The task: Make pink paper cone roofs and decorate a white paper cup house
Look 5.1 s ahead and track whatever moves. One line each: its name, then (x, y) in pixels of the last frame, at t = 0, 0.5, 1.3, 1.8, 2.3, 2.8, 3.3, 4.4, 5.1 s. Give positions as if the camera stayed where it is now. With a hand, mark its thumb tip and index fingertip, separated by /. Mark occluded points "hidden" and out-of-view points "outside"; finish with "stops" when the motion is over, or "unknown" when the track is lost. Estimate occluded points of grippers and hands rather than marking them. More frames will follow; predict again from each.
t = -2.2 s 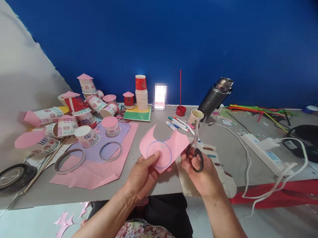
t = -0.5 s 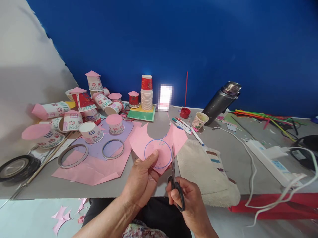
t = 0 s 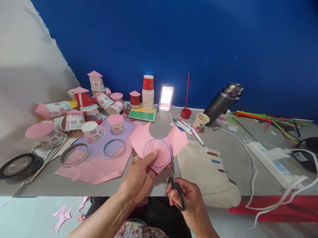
black-handled scissors: (173, 180) (173, 182) (175, 183) (175, 184) (175, 187) (175, 188) (175, 188) (173, 191) (173, 195)
pink paper with blue-outlined circle: (158, 150) (156, 151) (157, 154) (157, 155) (156, 157) (154, 158) (154, 160) (148, 164) (150, 172)
left hand: (158, 149)/(161, 148) (159, 150)/(157, 144) (161, 153)/(163, 150) (162, 156)/(165, 154) (161, 159)/(164, 161) (160, 161)/(164, 162) (159, 156)/(161, 163) (153, 162)/(152, 165) (157, 175)/(153, 177)
right hand: (170, 191)/(168, 196) (169, 194)/(169, 200) (173, 195)/(171, 200) (172, 196)/(169, 201) (174, 201)/(169, 204) (172, 201)/(170, 206) (173, 203)/(170, 208) (172, 206)/(171, 210) (176, 214)/(171, 216)

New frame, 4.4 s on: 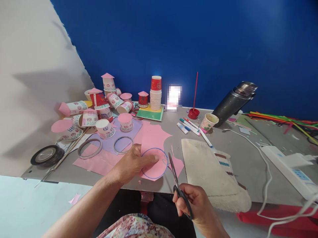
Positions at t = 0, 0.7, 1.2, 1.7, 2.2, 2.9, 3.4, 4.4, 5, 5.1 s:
black-handled scissors: (178, 187) (178, 190) (177, 188) (178, 190) (176, 191) (176, 194) (176, 193) (171, 187) stops
pink paper with blue-outlined circle: (155, 159) (156, 167) (156, 166) (155, 168) (153, 168) (152, 170) (152, 171) (157, 158) (155, 160) (155, 160)
left hand: (159, 158)/(158, 161) (162, 170)/(159, 172) (162, 170)/(159, 171) (162, 172)/(159, 172) (159, 175)/(157, 172) (156, 177)/(151, 176) (156, 177)/(147, 174) (156, 150)/(156, 151) (156, 153)/(157, 159) (157, 153)/(157, 159)
right hand: (176, 200)/(175, 205) (180, 208)/(175, 210) (179, 205)/(176, 209) (175, 206)/(177, 211) (175, 207)/(176, 213) (175, 208)/(178, 215) (174, 208)/(178, 215) (167, 196)/(167, 205) stops

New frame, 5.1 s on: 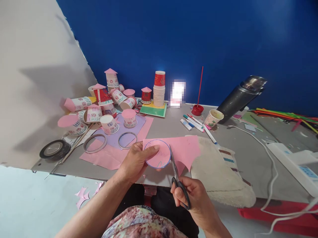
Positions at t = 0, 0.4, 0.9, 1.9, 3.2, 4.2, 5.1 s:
black-handled scissors: (177, 179) (177, 180) (177, 181) (176, 183) (176, 184) (177, 184) (177, 187)
pink paper with blue-outlined circle: (160, 154) (160, 154) (160, 155) (157, 156) (157, 157) (156, 160) (153, 164)
left hand: (162, 147)/(162, 153) (162, 147)/(163, 154) (162, 148)/(163, 153) (161, 150)/(160, 157) (163, 153)/(160, 158) (161, 158)/(160, 165) (159, 164)/(157, 167)
right hand: (174, 189)/(172, 196) (175, 190)/(172, 196) (175, 192)/(172, 199) (172, 192)/(173, 201) (172, 194)/(173, 201) (173, 194)/(175, 203) (173, 200)/(177, 207)

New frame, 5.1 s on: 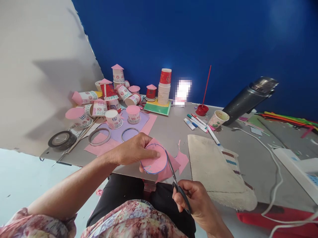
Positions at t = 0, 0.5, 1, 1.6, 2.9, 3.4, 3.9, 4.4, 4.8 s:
left hand: (161, 159)/(158, 162) (161, 161)/(156, 167) (161, 164)/(153, 169) (154, 153)/(153, 155) (154, 156)/(148, 163) (156, 158)/(149, 166) (156, 159)/(149, 167) (157, 160)/(149, 168) (159, 161)/(151, 168)
right hand: (173, 195)/(176, 203) (170, 197)/(175, 205) (169, 199)/(174, 206) (171, 195)/(172, 204) (167, 194)/(168, 202) (168, 194)/(168, 202) (169, 195)/(168, 202) (169, 193)/(169, 201) (170, 193)/(170, 200)

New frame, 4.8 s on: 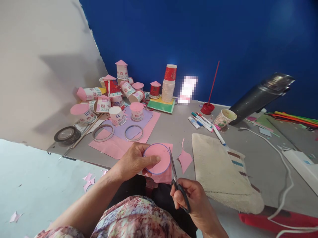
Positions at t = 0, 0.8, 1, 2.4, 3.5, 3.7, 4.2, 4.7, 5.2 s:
left hand: (162, 159)/(154, 166) (163, 159)/(155, 166) (164, 159)/(155, 166) (162, 158)/(155, 165) (162, 160)/(160, 164) (162, 161)/(159, 165) (163, 160)/(160, 164) (163, 158)/(160, 163) (162, 157)/(158, 161)

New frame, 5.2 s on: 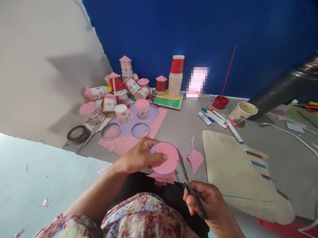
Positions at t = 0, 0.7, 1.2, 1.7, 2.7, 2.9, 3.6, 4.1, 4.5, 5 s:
black-handled scissors: (188, 186) (187, 183) (185, 182) (187, 183) (188, 183) (187, 184) (209, 140) (198, 117) (185, 119) (187, 118)
pink paper with blue-outlined circle: (164, 158) (163, 154) (164, 153) (165, 157) (166, 159) (165, 160) (165, 143) (165, 122) (174, 123) (169, 120)
left hand: (169, 158)/(165, 162) (166, 150)/(160, 160) (168, 148)/(162, 156) (169, 151)/(164, 159) (170, 156)/(166, 163) (169, 157)/(166, 164) (168, 144)/(169, 141) (167, 124)/(169, 114) (175, 123)/(174, 115) (171, 116)/(171, 118)
right hand: (183, 198)/(184, 206) (183, 195)/(183, 201) (183, 193)/(181, 199) (181, 192)/(182, 199) (183, 196)/(185, 203) (182, 197)/(186, 204) (203, 142)/(200, 147) (190, 120)/(187, 125) (176, 127)/(183, 124) (180, 119)/(183, 125)

